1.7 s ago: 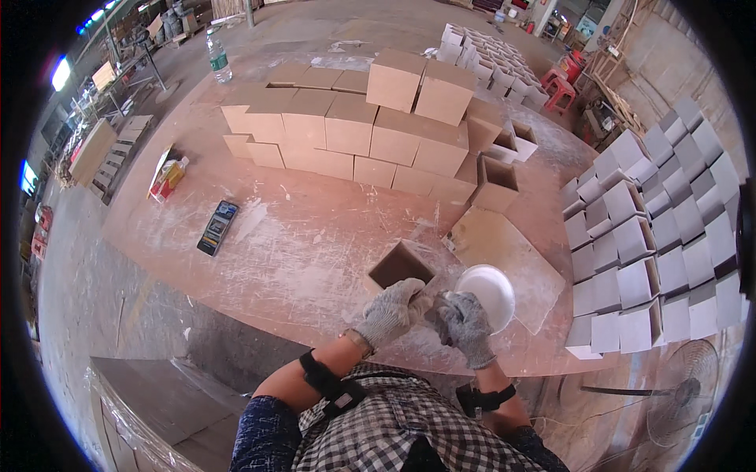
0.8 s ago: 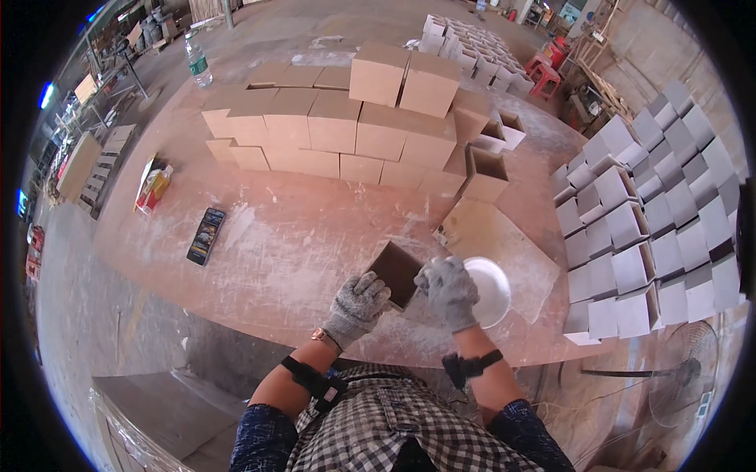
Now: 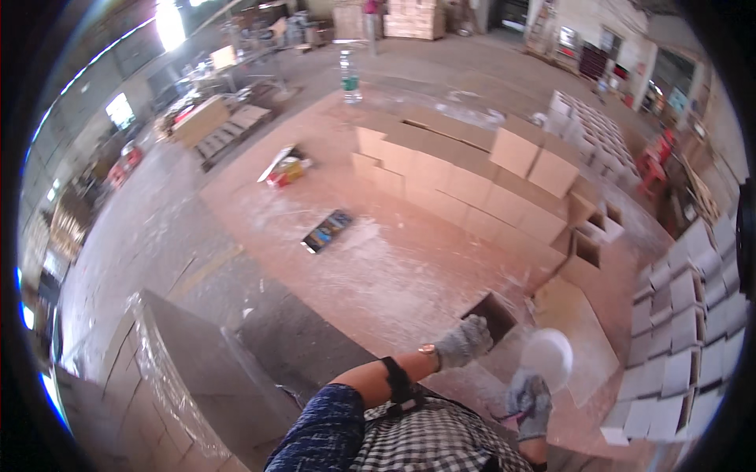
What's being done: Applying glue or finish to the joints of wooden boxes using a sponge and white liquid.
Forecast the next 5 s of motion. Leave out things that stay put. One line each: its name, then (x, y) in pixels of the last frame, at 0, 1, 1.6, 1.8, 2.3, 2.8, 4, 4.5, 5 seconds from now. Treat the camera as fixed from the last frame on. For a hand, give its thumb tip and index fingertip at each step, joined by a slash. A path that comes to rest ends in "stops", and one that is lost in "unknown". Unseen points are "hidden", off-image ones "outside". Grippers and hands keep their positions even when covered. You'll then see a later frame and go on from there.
open-ended square wooden box: (488, 321) (474, 342) (476, 344) (476, 347) (473, 339) stops
gray wiping pad bunched with a small pink tool: (519, 398) (530, 376) (518, 391) (526, 393) (534, 405) (557, 405) (561, 388) (553, 384) (559, 387)
left hand: (478, 349)/(482, 344) (461, 361)/(467, 352) (460, 362)/(468, 359) (459, 365)/(466, 359) (462, 356)/(467, 354) (450, 347)/(446, 344) (447, 354)/(442, 349) (452, 353)/(450, 346) (448, 352)/(444, 350)
right hand: (537, 380)/(529, 374) (546, 369)/(538, 361) (534, 397)/(527, 383) (545, 402)/(537, 385) (551, 403)/(545, 393) (559, 397)/(566, 388) (568, 384)/(564, 370) (552, 375)/(550, 372) (567, 384)/(563, 370)

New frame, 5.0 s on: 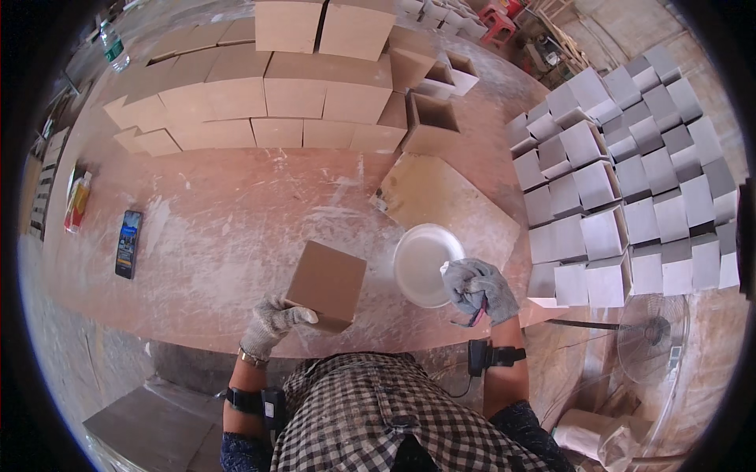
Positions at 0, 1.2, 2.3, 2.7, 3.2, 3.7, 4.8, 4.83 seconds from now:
open-ended square wooden box: (326, 287) (336, 292) (334, 278) (341, 276) (333, 283) (342, 272) (337, 278) (338, 279)
gray wiping pad bunched with a small pink tool: (463, 288) (361, 283) (344, 279) (330, 258) (318, 250) (316, 299) (358, 294) (362, 276)
left hand: (309, 313)/(305, 309) (334, 325)/(335, 311) (337, 318)/(335, 303) (339, 317)/(336, 300) (339, 320)/(337, 305) (336, 316)/(332, 303) (328, 314)/(330, 304) (327, 312)/(328, 302)
right hand: (472, 283)/(459, 265) (367, 272)/(368, 266) (349, 275)/(350, 268) (331, 255)/(334, 247) (318, 255)/(317, 241) (312, 303)/(313, 292) (363, 282)/(364, 282) (365, 268)/(367, 268)

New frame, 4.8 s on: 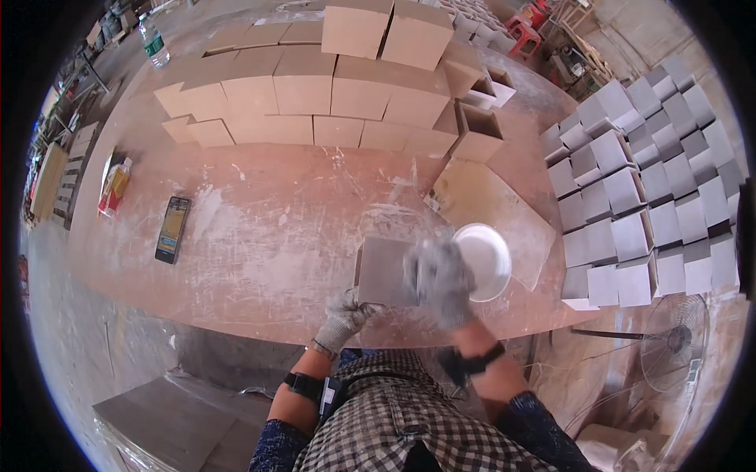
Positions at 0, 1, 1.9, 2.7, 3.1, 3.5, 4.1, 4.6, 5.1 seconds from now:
gray wiping pad bunched with a small pink tool: (419, 267) (388, 239) (445, 330) (409, 302) (410, 303) (408, 283) (382, 296) (380, 303) (382, 257)
left hand: (377, 305)/(379, 295) (378, 306)/(379, 298) (372, 301)/(375, 292) (379, 307)/(380, 293) (385, 312)/(384, 298) (386, 312)/(387, 296) (391, 311)/(390, 295) stops
right hand: (423, 259)/(424, 259) (389, 247)/(386, 229) (458, 334)/(449, 315) (412, 296)/(411, 290) (404, 292)/(411, 293) (410, 276)/(418, 278) (380, 276)/(395, 279) (374, 290)/(385, 286) (369, 270)/(379, 263)

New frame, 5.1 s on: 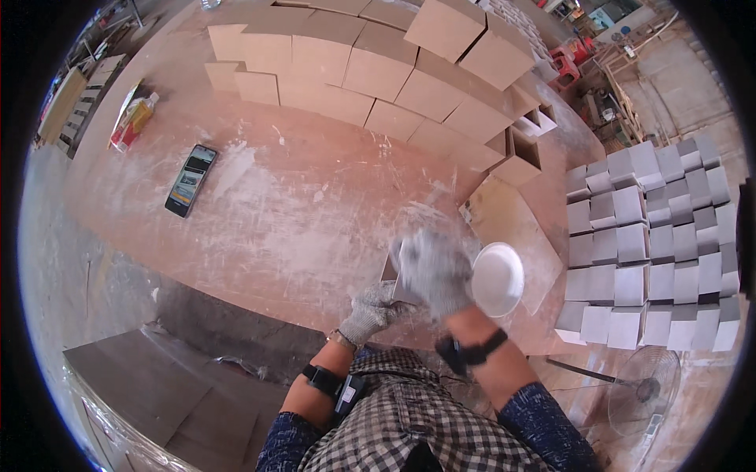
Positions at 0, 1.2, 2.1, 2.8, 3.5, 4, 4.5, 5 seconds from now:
gray wiping pad bunched with a small pink tool: (410, 257) (434, 300) (404, 322) (437, 246) (385, 330) (470, 344) (470, 323) (422, 283)
left hand: (405, 312)/(402, 296) (395, 308)/(397, 295) (397, 305)/(397, 290) (401, 306)/(403, 290) (396, 309)/(395, 293) (396, 305)/(397, 291) (403, 275)/(404, 264) (404, 311)/(400, 285)
right hand: (394, 267)/(405, 262) (435, 283)/(446, 291) (412, 307)/(417, 311) (440, 243)/(446, 251) (391, 330)/(393, 321) (480, 338)/(470, 326) (473, 320)/(465, 305) (423, 275)/(432, 271)

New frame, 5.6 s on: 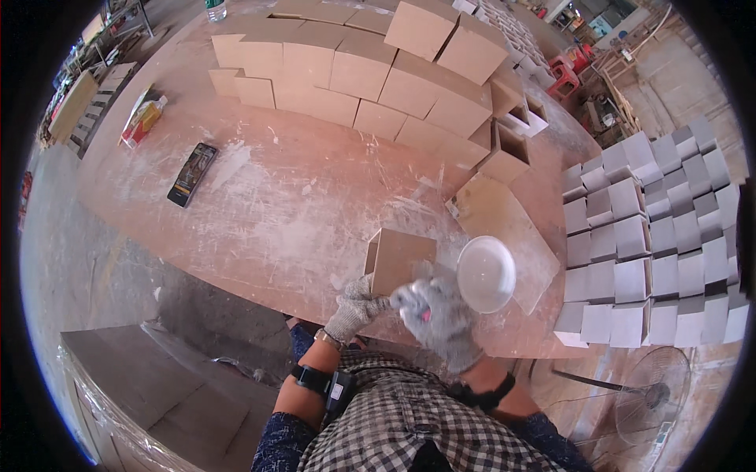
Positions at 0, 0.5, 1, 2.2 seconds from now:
gray wiping pad bunched with a small pink tool: (413, 303) (422, 298) (407, 255) (510, 298)
right hand: (409, 302)/(413, 293) (416, 298)/(428, 295) (407, 253)/(409, 249) (509, 289)/(517, 286)

